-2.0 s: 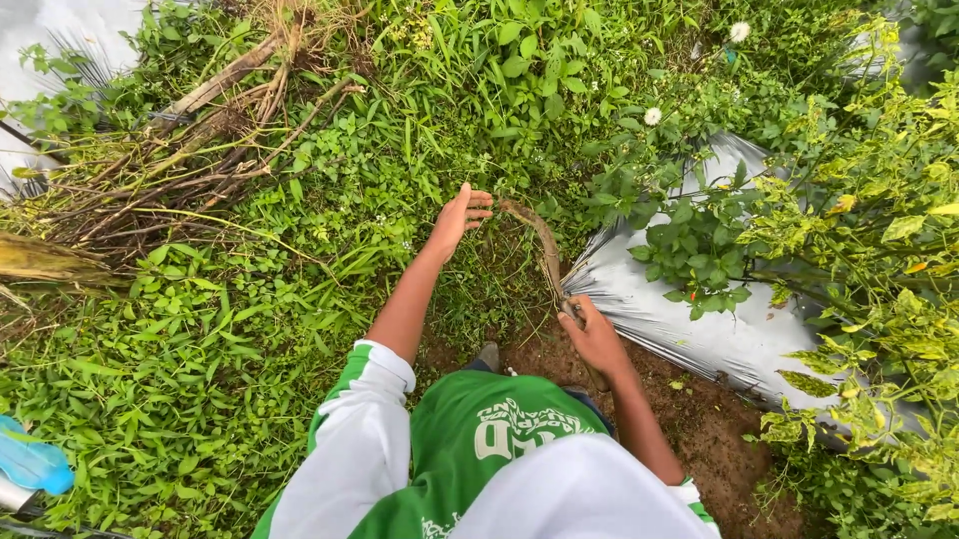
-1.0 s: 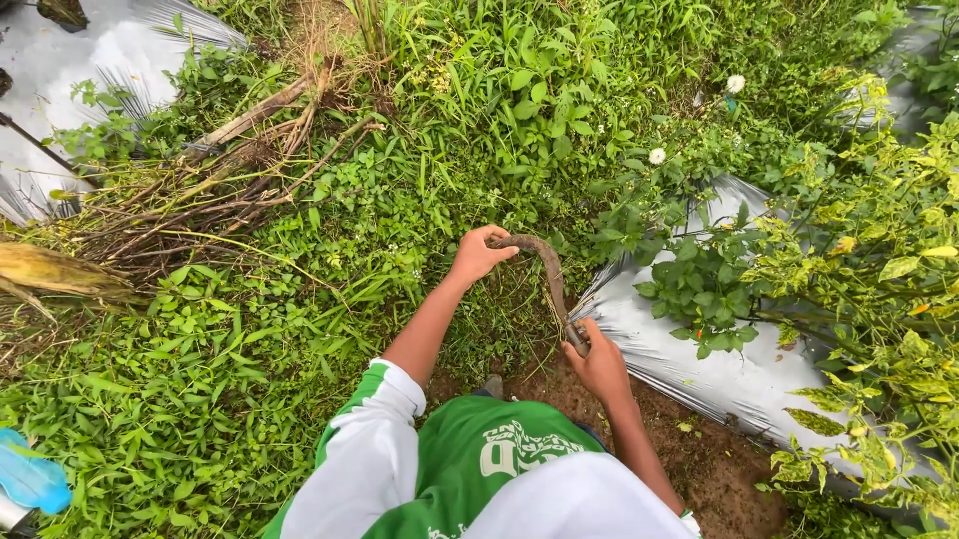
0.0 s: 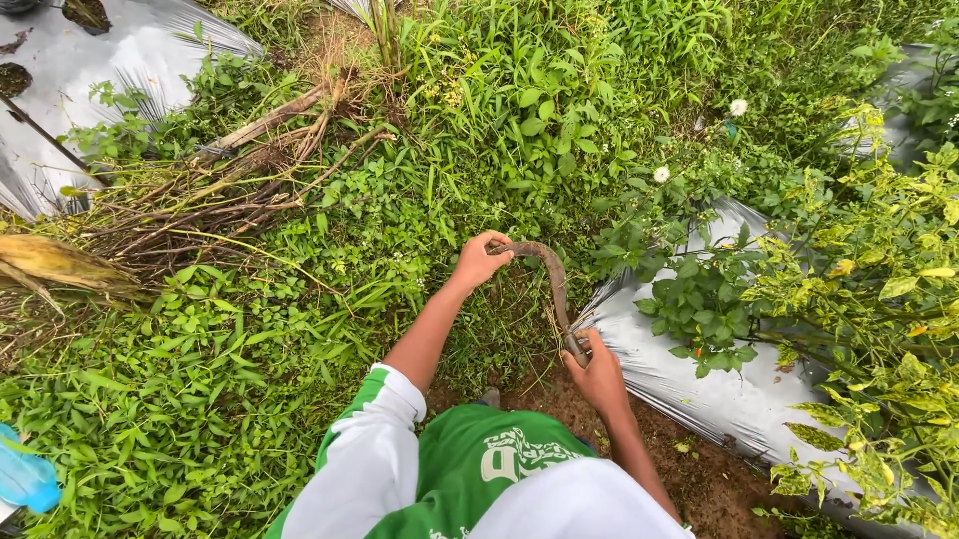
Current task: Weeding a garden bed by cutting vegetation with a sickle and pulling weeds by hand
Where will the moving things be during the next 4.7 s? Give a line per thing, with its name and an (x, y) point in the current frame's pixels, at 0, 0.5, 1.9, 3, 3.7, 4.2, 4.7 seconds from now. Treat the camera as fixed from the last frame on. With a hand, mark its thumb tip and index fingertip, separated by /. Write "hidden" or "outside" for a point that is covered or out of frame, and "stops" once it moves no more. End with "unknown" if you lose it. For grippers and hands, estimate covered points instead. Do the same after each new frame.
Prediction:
curved sickle with wooden handle: (559, 293) (563, 296) (586, 296) (620, 294) (623, 289) (611, 286) (604, 281)
left hand: (510, 258)/(510, 245) (509, 251)/(508, 237) (510, 249)/(510, 243) (491, 273)/(480, 260) (490, 255)/(486, 252) (487, 263)/(479, 252) (484, 229)/(495, 210)
right hand: (560, 359)/(571, 342) (560, 359)/(571, 343) (575, 359)/(590, 343) (600, 351)/(609, 344) (601, 348)/(615, 334) (590, 348)/(607, 333) (587, 344)/(604, 329)

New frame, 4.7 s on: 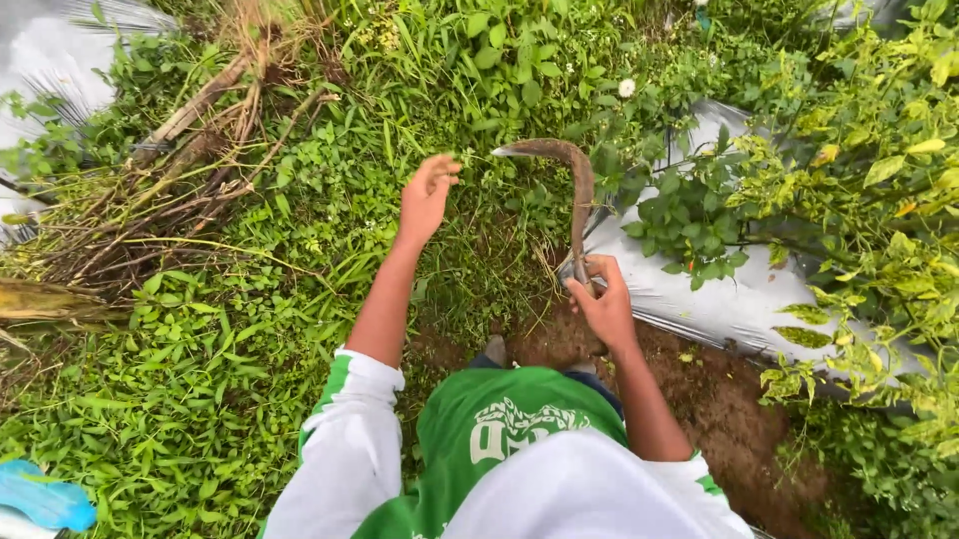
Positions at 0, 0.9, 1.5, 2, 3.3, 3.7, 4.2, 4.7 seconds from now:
curved sickle with wooden handle: (580, 213) (563, 218) (552, 222) (546, 226) (574, 222) (571, 218) (652, 316) (695, 451)
left hand: (444, 179)/(453, 157) (507, 212)/(500, 161) (507, 216)/(506, 164) (513, 216)/(510, 166) (546, 221)/(556, 196) (558, 209)/(558, 207) (515, 249)/(511, 229) (587, 296)/(590, 282)
right hand: (572, 281)/(587, 263) (558, 288)/(570, 268) (552, 292)/(562, 272) (549, 293)/(559, 273) (566, 291)/(580, 272) (566, 288)/(580, 269) (626, 352)/(644, 352) (673, 444)/(671, 451)

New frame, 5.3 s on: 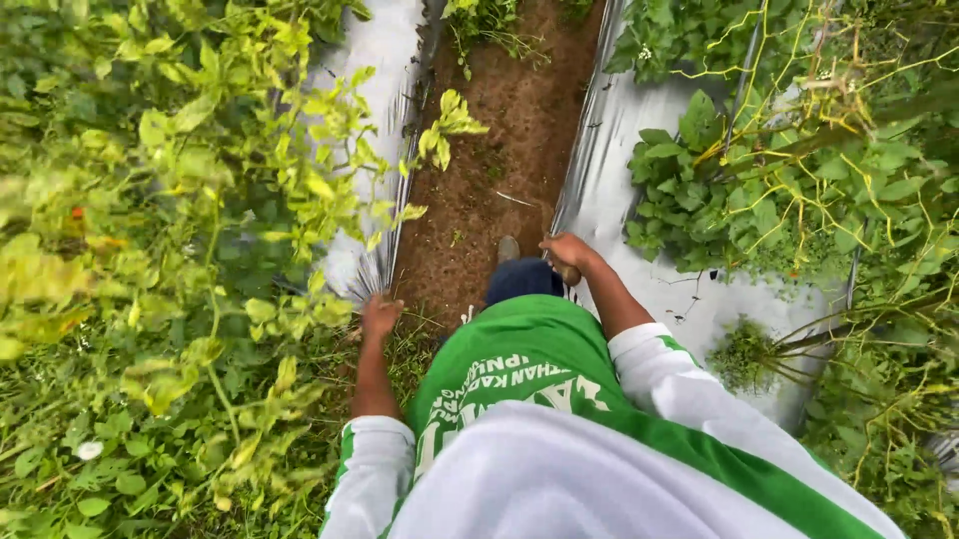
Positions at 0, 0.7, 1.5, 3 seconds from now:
curved sickle with wooden handle: (542, 222) (569, 133) (638, 0) hidden
left hand: (400, 299)/(385, 290) (439, 209)/(437, 205) (455, 42)/(458, 42) (453, 140)/(458, 140)
right hand: (538, 243)/(544, 256) (566, 156)/(566, 163) (624, 46)/(632, 58) (648, 94)/(635, 95)

